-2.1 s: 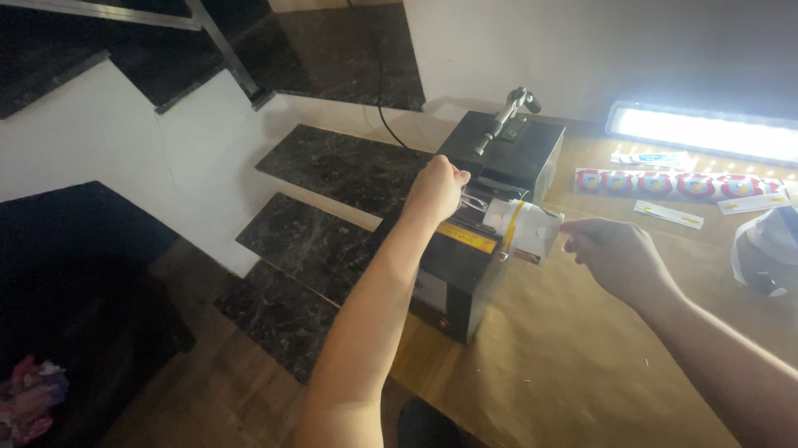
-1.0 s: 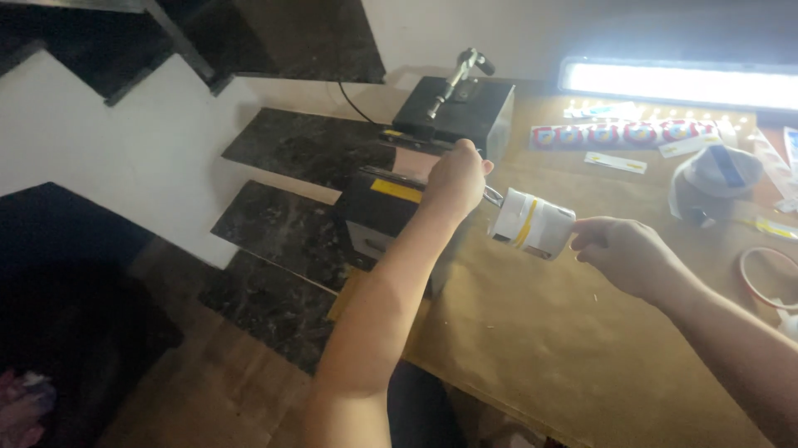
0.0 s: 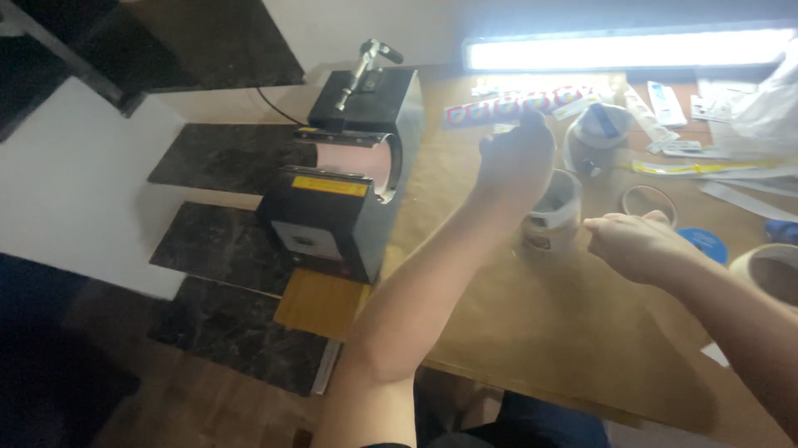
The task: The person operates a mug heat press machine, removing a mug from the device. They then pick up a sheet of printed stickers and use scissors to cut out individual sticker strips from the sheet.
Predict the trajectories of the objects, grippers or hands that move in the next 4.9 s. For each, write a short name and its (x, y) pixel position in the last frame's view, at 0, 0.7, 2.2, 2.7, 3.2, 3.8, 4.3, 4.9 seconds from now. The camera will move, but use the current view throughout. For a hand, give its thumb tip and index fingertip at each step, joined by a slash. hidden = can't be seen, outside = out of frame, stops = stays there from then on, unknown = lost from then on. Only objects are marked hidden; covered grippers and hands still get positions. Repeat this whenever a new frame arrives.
white mug wrapped in transfer paper: (554, 212) hidden (573, 219) stops
metal scissors: (499, 195) outside hidden hidden hidden outside stops
left hand: (526, 146)/(525, 122) (754, 256)/(737, 221) (426, 369)/(429, 351) (429, 361)/(432, 348) (473, 278)/(477, 282) (454, 218)/(467, 230) (460, 219)/(471, 234) (460, 221)/(470, 236)
right hand: (600, 238)/(593, 246) (740, 256)/(680, 276) unknown

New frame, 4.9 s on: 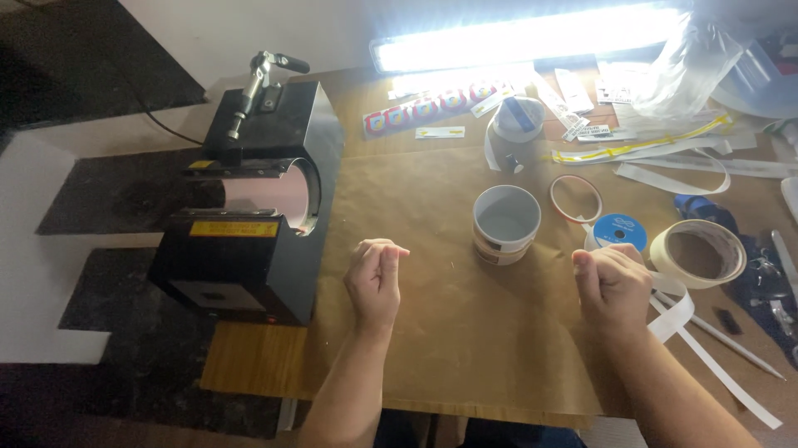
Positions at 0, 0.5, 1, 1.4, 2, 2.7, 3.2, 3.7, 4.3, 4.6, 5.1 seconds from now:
white mug wrapped in transfer paper: (505, 224) (505, 224) (505, 224) (505, 224) (505, 224) (505, 224) (505, 224) (505, 224) (505, 224) (498, 224) (474, 185)
metal scissors: (789, 269) (789, 269) (789, 269) (789, 269) (789, 269) (789, 269) outside hidden (480, 302) (459, 291) (435, 261)
left hand: (389, 246)/(404, 259) (387, 249)/(404, 260) (388, 250)/(403, 262) (386, 251)/(401, 265) (381, 264)/(397, 272) (386, 263)/(403, 276) (389, 270)/(404, 283) (392, 269)/(402, 281) (391, 263)/(402, 278) (387, 268)/(399, 281) (381, 271)/(395, 283)
right hand: (579, 251)/(591, 293) (584, 252)/(598, 292) (582, 254)/(595, 294) (599, 255)/(601, 283) (654, 249)/(660, 251) (797, 333)/outside (795, 300)/outside (761, 341)/(742, 310) (603, 323)/(561, 307) (590, 316)/(556, 299) (543, 280)/(517, 265)

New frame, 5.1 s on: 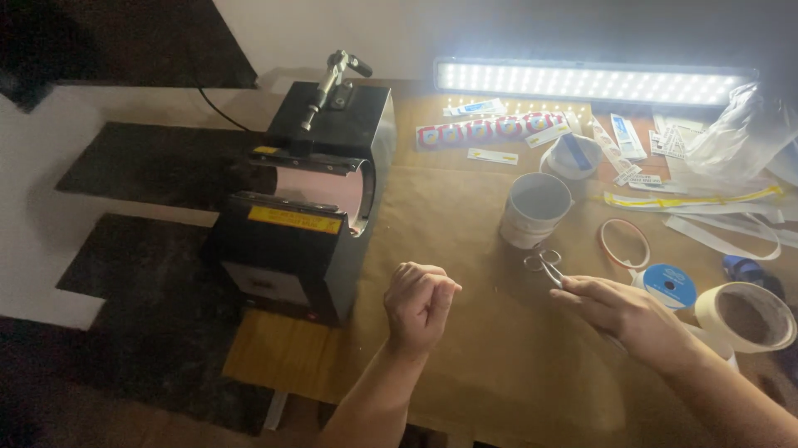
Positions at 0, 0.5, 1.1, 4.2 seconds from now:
white mug wrapped in transfer paper: (535, 210) (533, 210) (460, 184) (450, 184)
metal scissors: (560, 280) (572, 250) (494, 206) outside
left hand: (445, 280)/(453, 294) (444, 281)/(451, 296) (442, 282)/(449, 298) (482, 386)/(489, 329)
right hand: (584, 314)/(559, 296) (596, 287)/(576, 263) (522, 231)/(502, 216) outside

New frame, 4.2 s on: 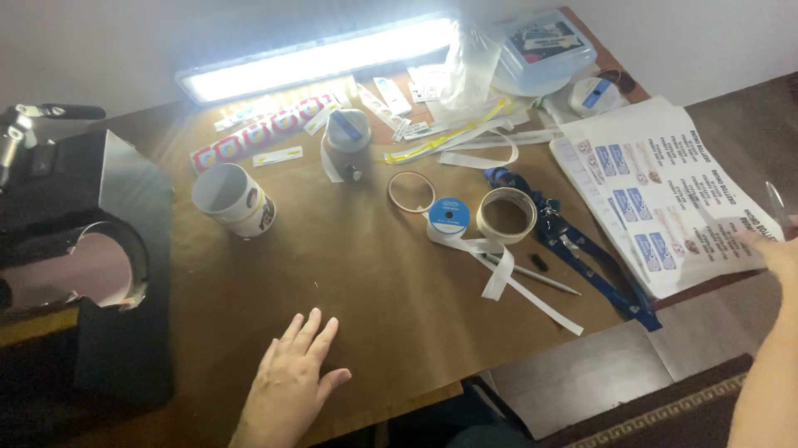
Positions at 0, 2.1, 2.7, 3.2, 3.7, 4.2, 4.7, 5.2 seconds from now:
metal scissors: (779, 212) hidden (427, 291) (453, 289) (483, 308) (493, 315) (521, 317) (527, 319)
printed sticker sheet: (670, 193) (542, 183) (353, 342) (340, 348) (324, 342) (330, 339) (335, 347) (299, 302)
left hand: (348, 376)/(333, 323) (401, 363)/(389, 296) (341, 409)/(362, 396) (321, 418)/(334, 398) (313, 413)/(319, 395) (315, 415)/(321, 396) (312, 422)/(316, 392) (283, 398)/(291, 374)
right hand: (744, 231)/(793, 218) (580, 267)/(584, 272) (436, 317)/(438, 306) (479, 313)/(463, 280) (508, 345)/(512, 333) (510, 362)/(535, 363) (551, 354)/(555, 329) (528, 359)/(534, 348)

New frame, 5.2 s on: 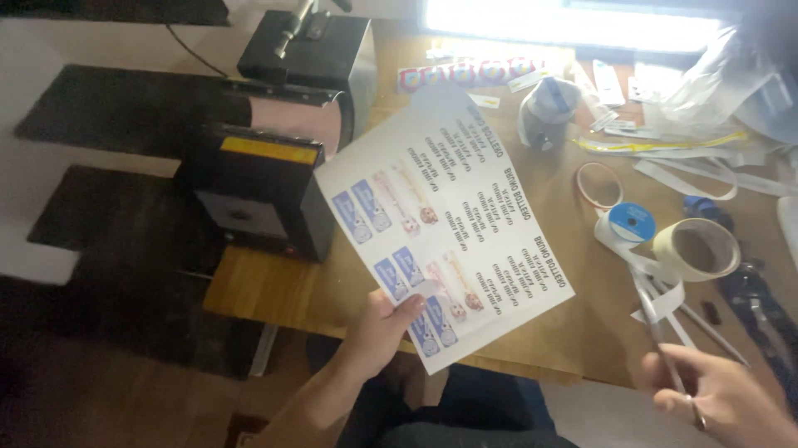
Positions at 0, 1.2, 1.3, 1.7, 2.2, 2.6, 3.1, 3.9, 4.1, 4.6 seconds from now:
metal scissors: (665, 355) (592, 353) (592, 354) (589, 350) (589, 350) (583, 334) (583, 340) (578, 315) (579, 308) (569, 275)
printed sticker sheet: (443, 230) (444, 220) (443, 220) (443, 221) (443, 224) (453, 237) (458, 238) (470, 255) (471, 261) (478, 261)
left hand: (420, 298)/(426, 283) (420, 295)/(426, 282) (420, 295)/(426, 284) (420, 297)/(426, 286) (420, 300)/(426, 288) (425, 309)/(434, 296) (428, 310)/(436, 301) (436, 319)/(445, 312) stops
right hand: (650, 391)/(653, 386) (577, 389)/(596, 390) (577, 389)/(596, 391) (571, 387)/(597, 392) (569, 388)/(602, 397) (561, 375)/(588, 381) (560, 373)/(594, 385) (551, 371)/(542, 341) (549, 369)/(538, 335) (544, 363)/(540, 325)

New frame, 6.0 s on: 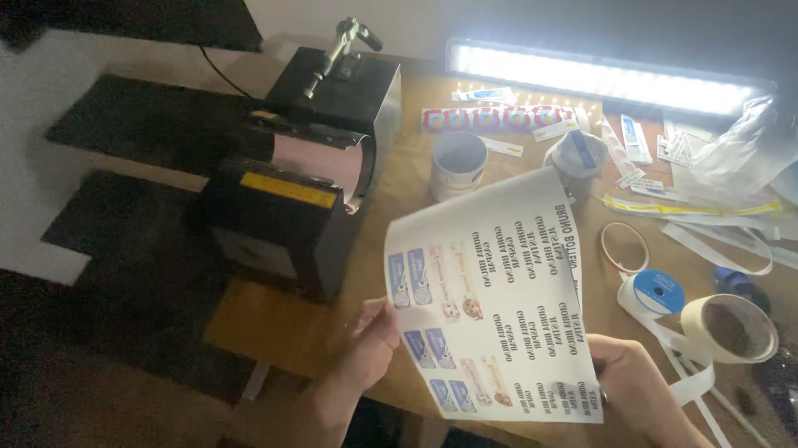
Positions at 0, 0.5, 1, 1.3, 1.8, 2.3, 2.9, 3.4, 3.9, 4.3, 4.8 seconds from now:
metal scissors: (577, 286) (584, 300) (578, 281) (590, 296) (587, 273) (639, 314) outside outside outside (594, 213) (535, 182)
printed sticker sheet: (491, 299) (491, 318) (489, 316) (497, 333) (498, 336) (471, 323) outside outside outside outside hidden
left hand: (396, 311)/(432, 298) (430, 313)/(423, 291) (431, 316)/(424, 295) (434, 328)/(430, 303) (437, 333)/(433, 313) (415, 320)/(409, 291) (501, 330)/(515, 306) (527, 312)/(509, 266) (508, 280)/(510, 269) (506, 294)/(511, 271) (514, 304)/(506, 273)
right hand: (545, 390)/(538, 362) (563, 386)/(550, 367) (540, 378)/(535, 365) (566, 357)/(568, 378) (548, 363)/(542, 346) (588, 366)/(571, 355) outside unknown

